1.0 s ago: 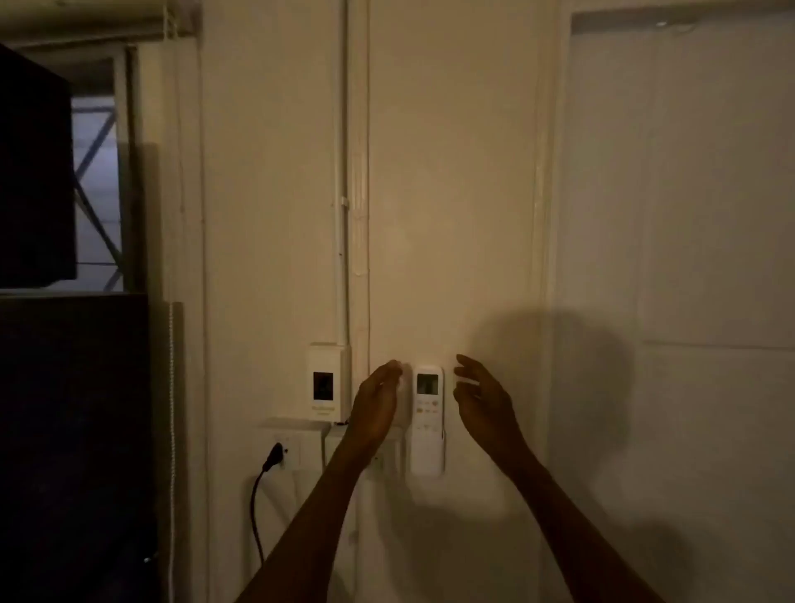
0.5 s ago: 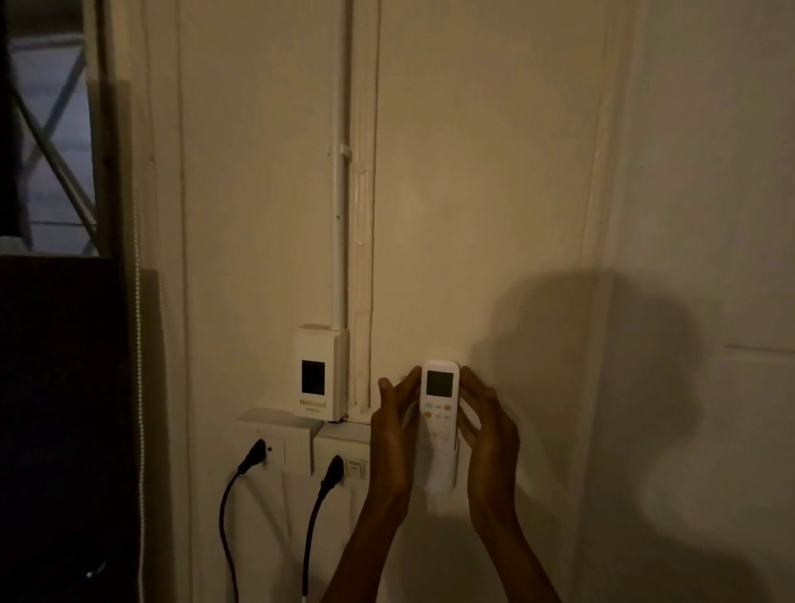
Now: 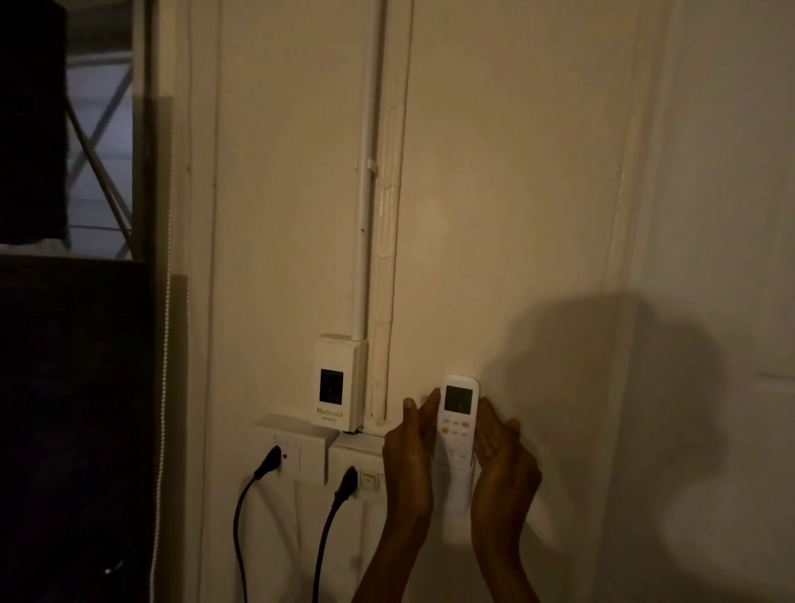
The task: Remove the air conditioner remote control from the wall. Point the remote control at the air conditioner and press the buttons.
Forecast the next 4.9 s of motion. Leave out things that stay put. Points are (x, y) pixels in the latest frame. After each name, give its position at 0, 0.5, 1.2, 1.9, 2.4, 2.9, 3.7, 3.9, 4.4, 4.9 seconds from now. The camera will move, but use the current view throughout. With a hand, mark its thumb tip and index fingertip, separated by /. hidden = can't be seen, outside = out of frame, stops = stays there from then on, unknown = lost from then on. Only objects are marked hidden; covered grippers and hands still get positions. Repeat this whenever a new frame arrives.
white air conditioner remote control: (455, 440) (457, 442) (459, 327) outside hidden hidden hidden hidden hidden hidden
left hand: (414, 403)/(441, 390) (418, 404)/(442, 393) (430, 286)/(457, 279) outside unknown
right hand: (512, 420)/(485, 401) (509, 419)/(481, 407) (501, 303)/(485, 305) (158, 130)/(143, 64) unknown

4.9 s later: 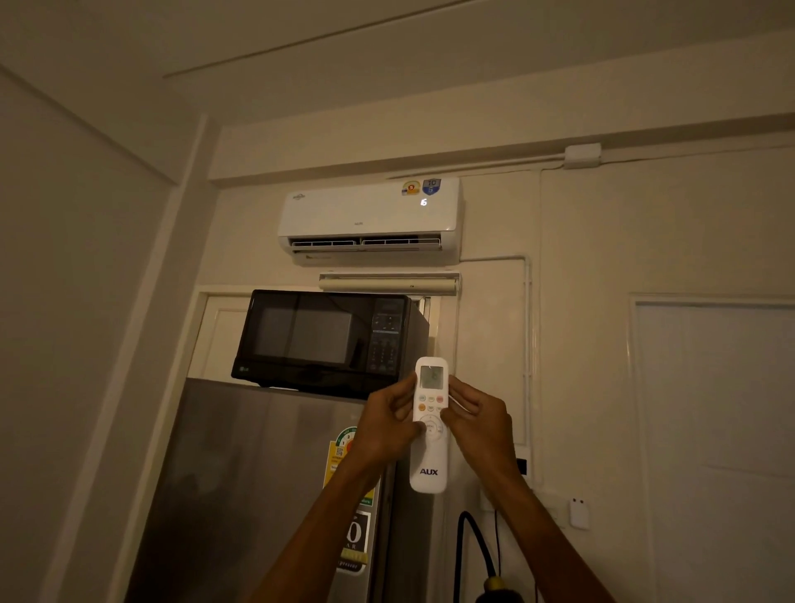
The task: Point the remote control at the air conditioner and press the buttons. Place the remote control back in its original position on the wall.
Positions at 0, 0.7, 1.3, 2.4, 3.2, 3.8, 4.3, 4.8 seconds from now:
white air conditioner remote control: (430, 425) (425, 422) (445, 418) (597, 425) (628, 446) (591, 452) (582, 464) (582, 470)
left hand: (427, 423)/(416, 374) (422, 426)/(410, 372) (445, 422)/(431, 368) (593, 435)/(571, 372) (623, 455)/(611, 409) (591, 457)/(580, 424) (584, 472)/(570, 444) (582, 479)/(570, 451)
right hand: (439, 404)/(451, 375) (435, 418)/(443, 376) (454, 416)/(462, 370) (608, 420)/(604, 375) (635, 442)/(636, 407) (599, 447)/(598, 427) (582, 466)/(587, 446) (581, 477)/(590, 457)

